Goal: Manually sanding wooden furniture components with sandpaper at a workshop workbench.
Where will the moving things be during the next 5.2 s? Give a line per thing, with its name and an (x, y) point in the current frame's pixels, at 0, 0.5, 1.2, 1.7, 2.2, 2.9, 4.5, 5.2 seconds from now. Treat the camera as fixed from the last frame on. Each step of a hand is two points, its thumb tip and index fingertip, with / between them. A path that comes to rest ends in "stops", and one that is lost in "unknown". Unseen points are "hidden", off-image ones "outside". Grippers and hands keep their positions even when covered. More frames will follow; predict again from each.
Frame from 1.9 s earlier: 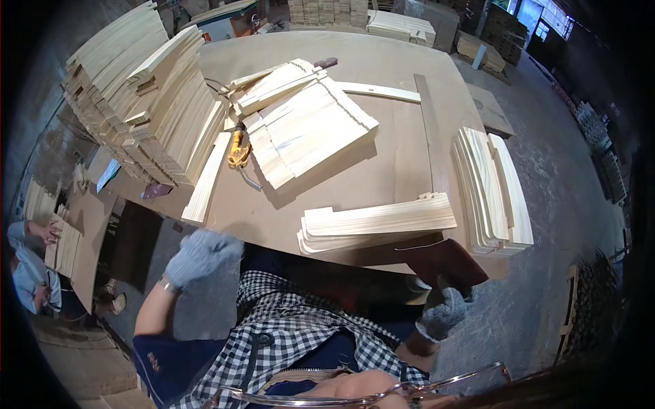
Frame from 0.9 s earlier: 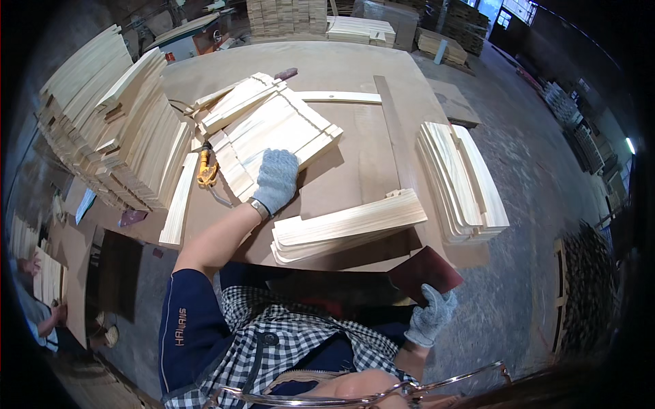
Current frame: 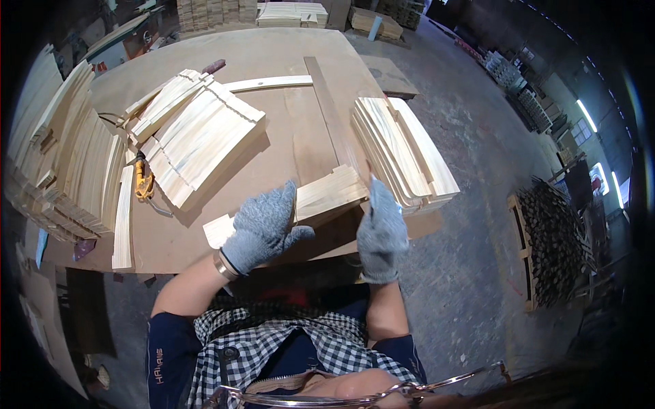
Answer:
red sandpaper sheet with blue printed back: (369, 186) (349, 174) (341, 163) (412, 191) (364, 279) (435, 325) (356, 180) (239, 224)
notched pale wooden slat: (291, 207) (277, 210) (276, 214) (283, 209) (286, 205) (286, 205) (285, 214) (291, 218)
left hand: (309, 230)/(290, 187) (310, 227)/(291, 190) (313, 225)/(293, 190) (314, 227)/(300, 185) (356, 272)/(374, 232) (227, 276)/(224, 262) (321, 219)/(307, 188) (331, 220)/(326, 198)
right hand: (369, 212)/(376, 188) (351, 187)/(351, 169) (348, 177)/(343, 164) (409, 221)/(419, 201) (378, 273)/(374, 257) (443, 321)/(446, 305) (358, 190)/(357, 166) (249, 258)/(217, 247)

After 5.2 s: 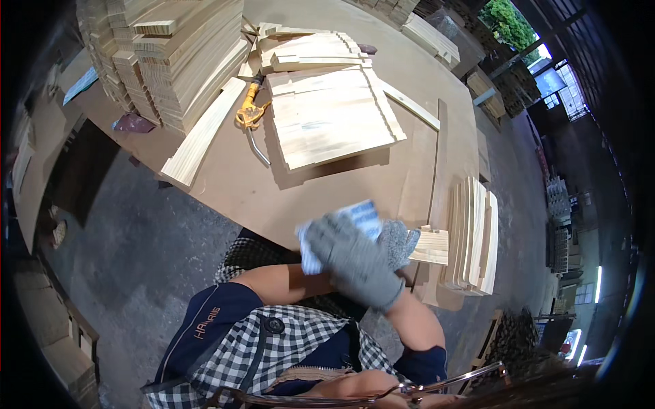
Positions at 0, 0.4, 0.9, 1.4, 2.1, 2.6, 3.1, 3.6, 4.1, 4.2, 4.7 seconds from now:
red sandpaper sheet with blue printed back: (346, 225) (345, 213) (440, 298) (425, 311) (413, 288) (419, 297) (399, 282) (378, 266) (356, 266) (353, 265) (361, 268)
notched pale wooden slat: (379, 241) (380, 242) (387, 236) (457, 217) (420, 202) (396, 237) (389, 225) (391, 229) hidden hidden hidden
small stack of notched wooden slats: (382, 256) (382, 256) (382, 256) (382, 256) (382, 256) (382, 256) (391, 252) (392, 249) (397, 256) (398, 254) (388, 250)
left hand: (407, 263)/(414, 243) (409, 267)/(419, 245) (396, 252)/(412, 231) (469, 213)/(460, 211) (434, 201)/(432, 202) (390, 262)/(410, 216) (383, 252)/(387, 206) (396, 253)/(395, 227) (391, 262)/(395, 234) (393, 261)/(396, 229) (383, 261)/(397, 211)
right hand: (333, 258)/(312, 232) (329, 256)/(314, 232) (432, 309)/(436, 293) (417, 315)/(432, 303) (380, 289)/(405, 274) (400, 306)/(425, 294) (381, 295)/(391, 282) (360, 267)/(371, 260) (343, 270)/(356, 262) (341, 271)/(355, 262) (345, 277)/(357, 261)

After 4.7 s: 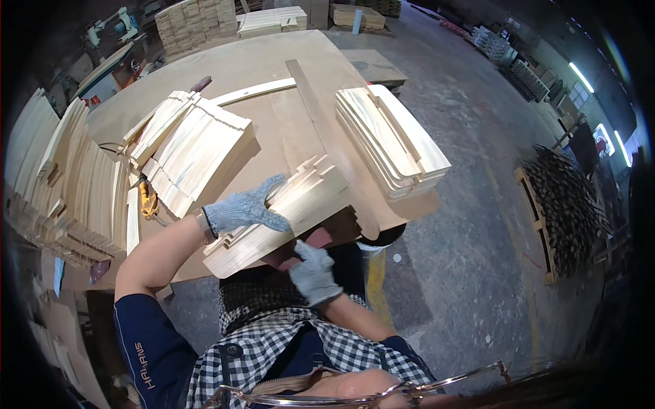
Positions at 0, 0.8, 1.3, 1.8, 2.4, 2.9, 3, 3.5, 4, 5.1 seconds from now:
red sandpaper sheet with blue printed back: (302, 246) (340, 159) (347, 158) (348, 158) (265, 217) (273, 219) (274, 247) (355, 163) (358, 186) (350, 182)
small stack of notched wooden slats: (279, 218) (268, 202) (272, 203) (272, 201) (272, 201) (273, 200) (272, 201) (267, 202) (260, 198) (280, 214)
left hand: (287, 229)/(283, 179) (280, 233)/(272, 179) (201, 193)/(214, 182) (242, 226)/(232, 184) (247, 233)/(244, 187) (249, 232)/(244, 186) (248, 234)/(245, 186) (272, 232)/(263, 177) (250, 213)/(263, 177) (240, 260)/(196, 185)
right hand: (297, 263)/(291, 243) (334, 177)/(337, 172) (346, 166)/(340, 170) (338, 176)/(341, 165) (251, 239)/(241, 217) (258, 245)/(251, 227) (272, 265)/(258, 244) (341, 172)/(347, 150) (348, 192)/(359, 170) (384, 252)/(364, 217)

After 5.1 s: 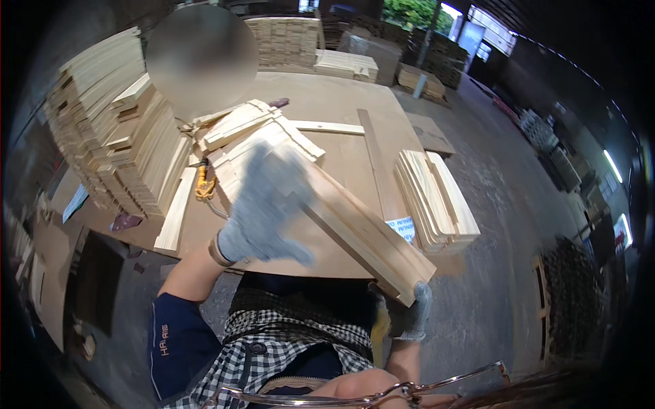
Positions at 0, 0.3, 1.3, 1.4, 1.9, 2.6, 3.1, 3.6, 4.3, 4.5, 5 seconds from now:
small stack of notched wooden slats: (353, 230) (382, 232) (471, 182) stops
left hand: (315, 254)/(312, 182) (323, 162)/(332, 154) (435, 115)/(437, 128) (438, 117)/(439, 129) (433, 145)/(445, 130) (442, 140)/(443, 132) (427, 141)/(423, 151) (418, 156)/(419, 158) (412, 154)/(414, 156) stops
right hand: (419, 285)/(404, 258) (432, 299)/(437, 269) (502, 221)/(493, 225) (503, 216)/(490, 220) (495, 223)/(481, 239) (500, 220)/(483, 237) (481, 251)/(483, 247) (471, 253)/(469, 251) stops

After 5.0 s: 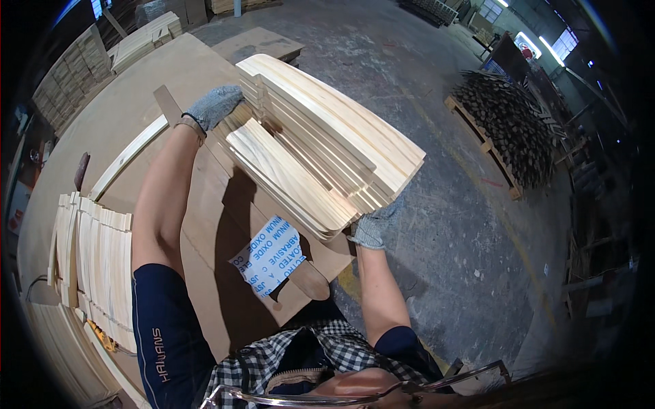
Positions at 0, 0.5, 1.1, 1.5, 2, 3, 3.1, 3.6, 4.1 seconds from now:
red sandpaper sheet with blue printed back: (268, 256) (268, 256) (268, 256) (268, 256) (268, 256) (268, 256) (268, 256) (268, 256) (273, 237)
left hand: (239, 102)/(246, 96) (226, 88)/(237, 94) (210, 110)/(230, 111) (214, 113)/(233, 112) (286, 206)/(304, 166) (285, 199)/(308, 182) (285, 201)/(305, 182) (271, 271)/(275, 228) (153, 313)/(121, 295)
right hand: (381, 184)/(377, 174) (401, 199)/(386, 183) (306, 243)/(348, 221) (295, 242)/(347, 222) (317, 246)/(326, 240) (330, 236)/(332, 230) (332, 237)/(334, 230) (317, 257)/(327, 243) (287, 243)/(275, 218)

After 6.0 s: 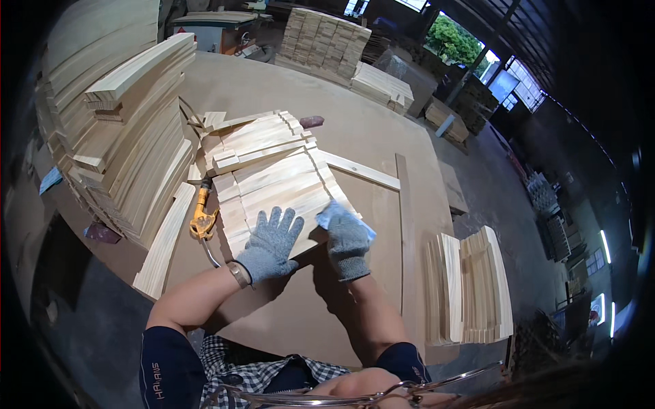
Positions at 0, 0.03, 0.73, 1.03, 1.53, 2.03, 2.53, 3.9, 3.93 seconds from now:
red sandpaper sheet with blue printed back: (345, 219) (339, 218) (332, 213) (382, 250) (373, 235) (364, 243) (358, 236) (408, 356) (412, 354)
notched pale wooden slat: hidden hidden hidden (302, 236) (305, 250) (302, 252) (302, 251) (299, 313) (295, 310)
notched pale wooden slat: hidden hidden hidden (307, 244) (317, 262) (312, 266) (313, 264) (320, 329) (320, 329)
left hand: (296, 265)/(297, 219) (297, 265)/(297, 219) (299, 262)/(297, 219) (297, 259)/(297, 216) (309, 282)/(314, 256) (303, 269)/(307, 255) (309, 278)/(307, 245) (300, 332)/(293, 296) (296, 327)/(286, 291)
right hand: (329, 227)/(333, 221) (325, 227)/(328, 222) (337, 231)/(335, 224) (378, 256)/(378, 248) (372, 239)/(372, 237) (347, 244)/(350, 234) (358, 244)/(356, 236) (392, 376)/(398, 353) (397, 373)/(403, 352)

